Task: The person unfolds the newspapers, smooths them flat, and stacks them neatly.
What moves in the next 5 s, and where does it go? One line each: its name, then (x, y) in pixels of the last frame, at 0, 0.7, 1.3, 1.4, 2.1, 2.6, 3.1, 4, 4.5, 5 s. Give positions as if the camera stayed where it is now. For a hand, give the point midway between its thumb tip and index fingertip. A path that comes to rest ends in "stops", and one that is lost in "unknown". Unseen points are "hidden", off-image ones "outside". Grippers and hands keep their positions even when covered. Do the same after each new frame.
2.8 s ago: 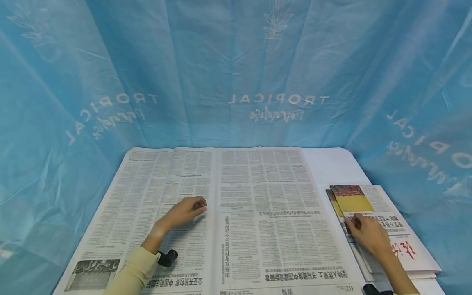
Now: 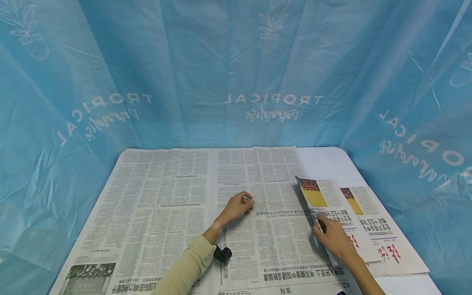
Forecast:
newspaper with red masthead and yellow photo: (337, 218) (294, 216) (275, 215) (272, 215) (253, 225) (242, 224) (242, 225) (242, 225) (240, 220) (238, 219)
left hand: (255, 201) (254, 199) (248, 200) (246, 200) (226, 203) (215, 202) (212, 184) (219, 187) (217, 183) (213, 179)
right hand: (318, 228) (275, 228) (254, 230) (251, 230) (253, 220) (264, 222) (263, 223) unknown

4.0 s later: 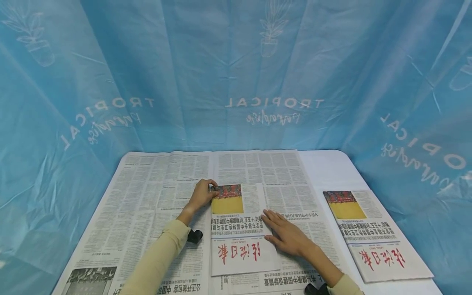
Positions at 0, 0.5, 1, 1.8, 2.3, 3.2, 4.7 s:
newspaper with red masthead and yellow photo: (243, 228) (241, 223) (239, 222) (226, 231) (221, 232) (226, 227) (230, 223)
left hand: (220, 190) (218, 186) (214, 182) (203, 202) (186, 206) (187, 192) (181, 212)

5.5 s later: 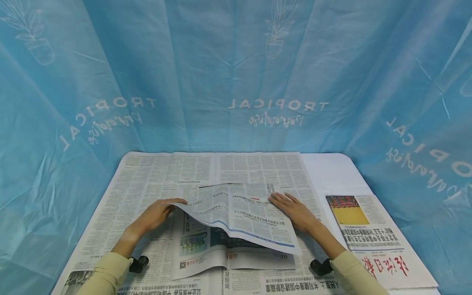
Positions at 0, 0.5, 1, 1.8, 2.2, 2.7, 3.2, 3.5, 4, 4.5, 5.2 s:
newspaper with red masthead and yellow photo: (235, 223) (235, 223) (231, 230) (232, 212) (232, 212) (232, 212) (232, 213) stops
left hand: (182, 206) (179, 202) (174, 195) (185, 193) (186, 194) (187, 194) (187, 197) (185, 195) (182, 200) (182, 200) (211, 195)
right hand: (274, 210) (277, 206) (284, 200) (279, 194) (279, 198) (279, 199) (278, 201) (279, 202) (285, 216) (287, 220) (289, 226)

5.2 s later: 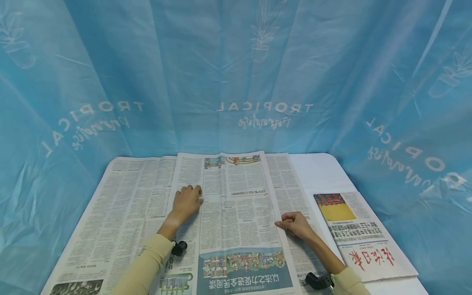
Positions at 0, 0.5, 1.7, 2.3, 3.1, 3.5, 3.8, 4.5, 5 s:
newspaper with red masthead and yellow photo: (225, 218) (224, 218) (224, 216) (227, 218) (221, 219) (222, 220) (224, 220) (214, 223) (204, 221)
left hand: (202, 198) (247, 198) (265, 201) (250, 192) (189, 189) (171, 200) (169, 204) (154, 216) (122, 232)
right hand: (280, 225) (277, 225) (278, 225) (280, 224) (277, 220) (277, 214) (277, 215) (280, 215) (287, 213)

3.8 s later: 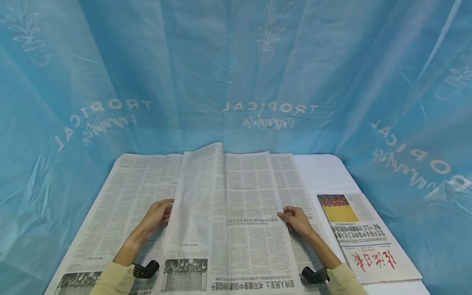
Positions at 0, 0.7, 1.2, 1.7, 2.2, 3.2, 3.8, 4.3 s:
newspaper with red masthead and yellow photo: (227, 218) (217, 221) (208, 219) (200, 220) (202, 219) (207, 218) stops
left hand: (174, 201) (160, 212) (128, 227) (99, 220) (93, 217) (90, 216) (90, 215) (98, 213)
right hand: (280, 214) (283, 214) (290, 213) (303, 213) (312, 215) (316, 215) stops

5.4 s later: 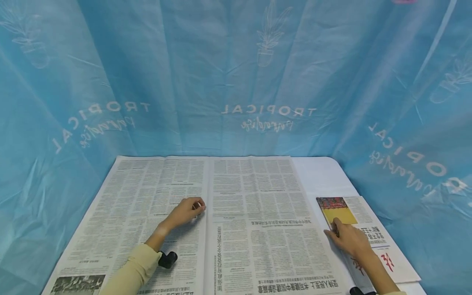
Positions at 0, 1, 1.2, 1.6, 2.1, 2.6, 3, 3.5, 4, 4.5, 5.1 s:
newspaper with red masthead and yellow photo: (364, 234) (363, 236) (363, 237) (352, 238) (331, 236) (303, 235) (286, 233) (273, 233) (256, 233) (243, 234) (235, 234)
left hand: (206, 209) (249, 219) (256, 220) (262, 220) (262, 220) (261, 215) (259, 208) (245, 202) (228, 199) (215, 201) (210, 196)
right hand: (331, 232) (344, 243) (344, 243) (330, 246) (313, 243) (285, 244) (267, 242) (250, 242) (244, 241) (255, 237) (257, 239)

